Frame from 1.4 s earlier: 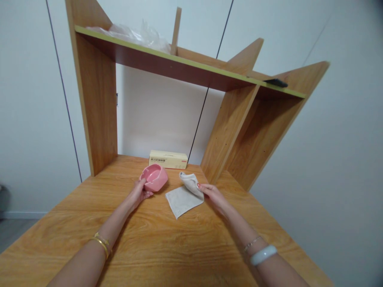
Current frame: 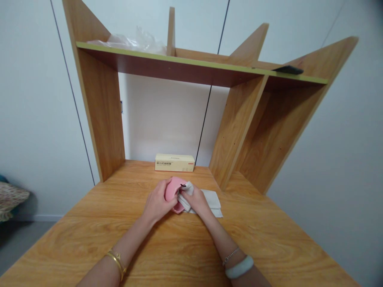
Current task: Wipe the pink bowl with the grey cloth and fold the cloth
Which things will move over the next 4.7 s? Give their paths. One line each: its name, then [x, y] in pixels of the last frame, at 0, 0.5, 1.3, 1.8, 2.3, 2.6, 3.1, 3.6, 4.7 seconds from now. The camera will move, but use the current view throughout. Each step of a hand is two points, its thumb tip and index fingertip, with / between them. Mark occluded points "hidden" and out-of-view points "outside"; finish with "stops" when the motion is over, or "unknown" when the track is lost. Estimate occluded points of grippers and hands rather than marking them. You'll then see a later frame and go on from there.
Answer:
pink bowl: [175, 192] [177, 185] [177, 188] [176, 191] [181, 182] [177, 188] [180, 186] [178, 189] [178, 192]
right hand: [182, 191]/[183, 187] [183, 188]/[181, 190] [187, 188]/[188, 181] [188, 189]/[197, 176] [186, 189]/[186, 182] [188, 189]/[197, 176] stops

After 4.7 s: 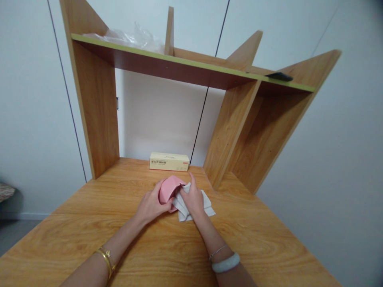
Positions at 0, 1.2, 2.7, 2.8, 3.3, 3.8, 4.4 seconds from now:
pink bowl: [171, 190] [173, 182] [149, 181] [149, 181] [150, 181] [158, 182] [198, 192]
grey cloth: [191, 204] [191, 206] [179, 223] [178, 222] [181, 226] [187, 229] [191, 229]
left hand: [172, 200]/[167, 180] [174, 194]/[166, 177] [147, 179]/[147, 186] [146, 178]/[147, 185] [147, 179]/[147, 185] [156, 181]/[154, 184] [172, 205]/[174, 209]
right hand: [182, 188]/[190, 176] [180, 186]/[182, 178] [160, 207]/[166, 186] [164, 201]/[167, 187] [208, 225]/[200, 220] [168, 183]/[171, 178] [207, 189]/[206, 198]

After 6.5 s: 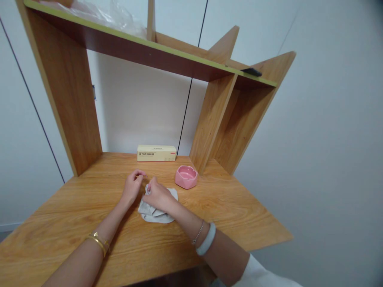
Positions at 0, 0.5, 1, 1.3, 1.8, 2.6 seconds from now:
grey cloth: [158, 207] [158, 206] [186, 203] [200, 201] stops
left hand: [142, 176]/[145, 177] [151, 186]/[151, 190] [149, 184]/[150, 189] [150, 185]/[151, 190] [147, 184]/[147, 189] [150, 188]/[151, 193]
right hand: [144, 199]/[148, 188] [171, 202]/[175, 197] unknown

